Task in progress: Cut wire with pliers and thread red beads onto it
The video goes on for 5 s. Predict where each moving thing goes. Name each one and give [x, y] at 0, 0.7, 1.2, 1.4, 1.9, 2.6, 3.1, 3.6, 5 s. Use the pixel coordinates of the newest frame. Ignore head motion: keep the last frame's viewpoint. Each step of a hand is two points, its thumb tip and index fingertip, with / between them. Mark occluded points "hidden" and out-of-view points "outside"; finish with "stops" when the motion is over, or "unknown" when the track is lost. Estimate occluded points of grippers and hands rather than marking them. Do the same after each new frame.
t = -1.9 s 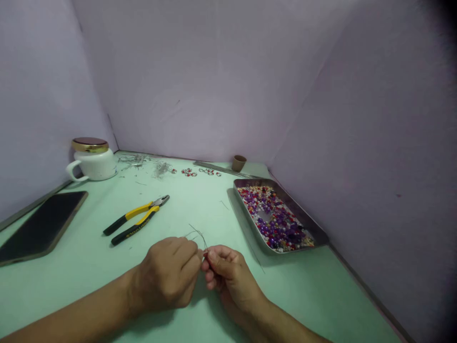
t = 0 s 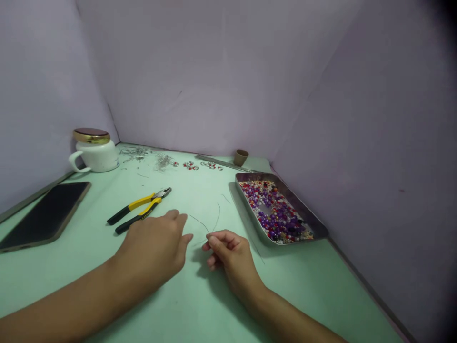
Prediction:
thin wire with red beads: [208, 235] [209, 238] [209, 238] [210, 239] [210, 240] [211, 251] [207, 277] [200, 266] [202, 258]
left hand: [192, 236]/[189, 227] [208, 240]/[207, 238] [209, 238]/[208, 244] [208, 239]/[208, 246] [209, 241]/[208, 243] [208, 249]/[206, 252] [206, 270]/[204, 273] [208, 257]/[210, 252] [195, 255]/[197, 261]
right hand: [207, 236]/[206, 239] [209, 237]/[205, 242] [209, 237]/[208, 244] [210, 238]/[209, 247] [212, 240]/[211, 248] [212, 249]/[211, 259] [211, 280]/[205, 290] [202, 272]/[194, 280] [200, 260]/[203, 267]

